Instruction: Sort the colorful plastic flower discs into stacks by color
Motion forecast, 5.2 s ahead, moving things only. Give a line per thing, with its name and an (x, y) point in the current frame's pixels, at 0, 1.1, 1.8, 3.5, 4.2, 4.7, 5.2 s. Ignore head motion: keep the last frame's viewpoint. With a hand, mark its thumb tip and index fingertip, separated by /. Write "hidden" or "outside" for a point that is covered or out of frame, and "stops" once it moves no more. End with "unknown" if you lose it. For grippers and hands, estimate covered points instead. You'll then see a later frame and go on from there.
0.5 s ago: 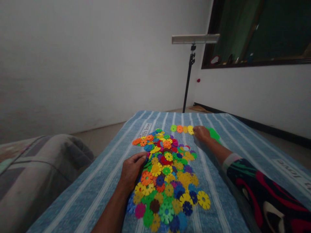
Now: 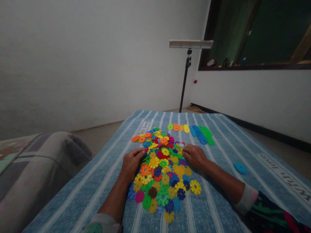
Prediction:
yellow flower disc: (165, 151) (164, 151) hidden (187, 128) (187, 128) hidden hidden
yellow flower disc: (195, 187) (195, 187) (195, 187) hidden (194, 172) (187, 129) (186, 129)
right hand: (184, 153)/(184, 157) (167, 155)/(167, 155) unknown

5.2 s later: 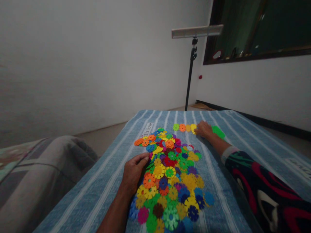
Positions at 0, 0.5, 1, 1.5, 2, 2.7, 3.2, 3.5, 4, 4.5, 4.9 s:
left hand: (150, 157)/(150, 155) (151, 156)/(150, 155) (150, 157)/(150, 154) (150, 157)/(149, 154) (150, 158)/(151, 154) (153, 158)/(155, 156) (154, 160)/(156, 157) (154, 161)/(156, 158) (153, 159)/(155, 157) (149, 160)/(151, 159) (152, 160)/(154, 159)
right hand: (196, 129)/(198, 129) (194, 131)/(198, 130) (193, 141)/(195, 142) (205, 176)/(202, 178) (204, 176)/(202, 180) (206, 177)/(203, 179) (205, 178)/(203, 181) (205, 178)/(203, 182) (200, 181)/(199, 179) (205, 178)/(202, 182) (206, 178)/(204, 184)

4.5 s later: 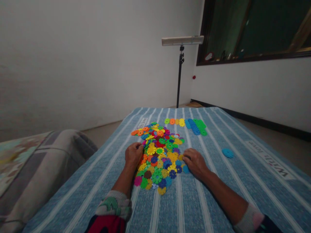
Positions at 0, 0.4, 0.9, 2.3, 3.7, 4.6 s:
yellow flower disc: (180, 157) (180, 157) (183, 141) (179, 122) stops
yellow flower disc: hidden hidden (174, 158) (174, 158) (174, 158) (178, 135)
right hand: (184, 157)/(182, 160) (185, 156)/(183, 161) (185, 140)/(184, 142) (180, 121)/(179, 123) (176, 159)/(175, 157) (180, 134)/(181, 135)

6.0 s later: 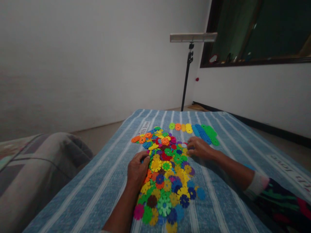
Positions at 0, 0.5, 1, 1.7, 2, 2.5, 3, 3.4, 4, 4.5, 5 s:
yellow flower disc: (186, 151) (186, 152) (185, 129) (183, 128) (184, 128) (184, 128) (184, 128) hidden hidden hidden hidden
yellow flower disc: hidden hidden (185, 152) (185, 152) (185, 152) (183, 147) (181, 143) (184, 129) stops
right hand: (187, 153)/(189, 153) (188, 155)/(188, 155) (187, 132)/(185, 134) (187, 129)/(185, 131) (182, 132)/(181, 134) (180, 147)/(181, 148) (181, 139)/(181, 142) (186, 127)/(185, 130) (186, 129)/(186, 132) (175, 136)/(176, 139) (166, 141)/(169, 145)

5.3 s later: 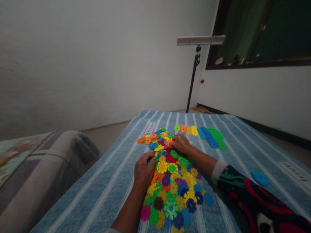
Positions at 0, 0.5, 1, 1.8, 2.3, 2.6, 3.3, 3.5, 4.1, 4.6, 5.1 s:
orange flower disc: (171, 143) (172, 142) (184, 129) stops
right hand: (171, 143)/(173, 145) (175, 139)/(175, 142) (185, 127)/(184, 130) (187, 129)/(186, 131) (186, 130)/(187, 132) (185, 131)/(187, 132) (183, 149)/(183, 151) (189, 156)/(187, 157) (194, 171)/(190, 171) (193, 170)/(191, 173) (193, 171)/(193, 174)

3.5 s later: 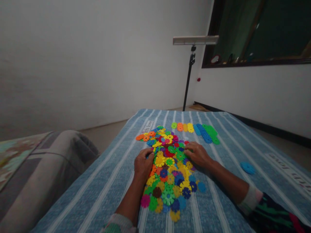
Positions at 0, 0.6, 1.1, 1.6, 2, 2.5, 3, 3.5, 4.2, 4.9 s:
pale blue flower disc: hidden hidden hidden hidden hidden hidden hidden hidden (203, 150) (196, 166)
right hand: (184, 151)/(183, 153) (189, 165)/(186, 165) (188, 164)/(187, 167) (188, 164)/(188, 167) (189, 165)/(187, 167) (190, 164)/(187, 167) (193, 150)/(190, 152) (187, 138)/(186, 142) (203, 148)/(208, 153) (196, 166)/(203, 174)

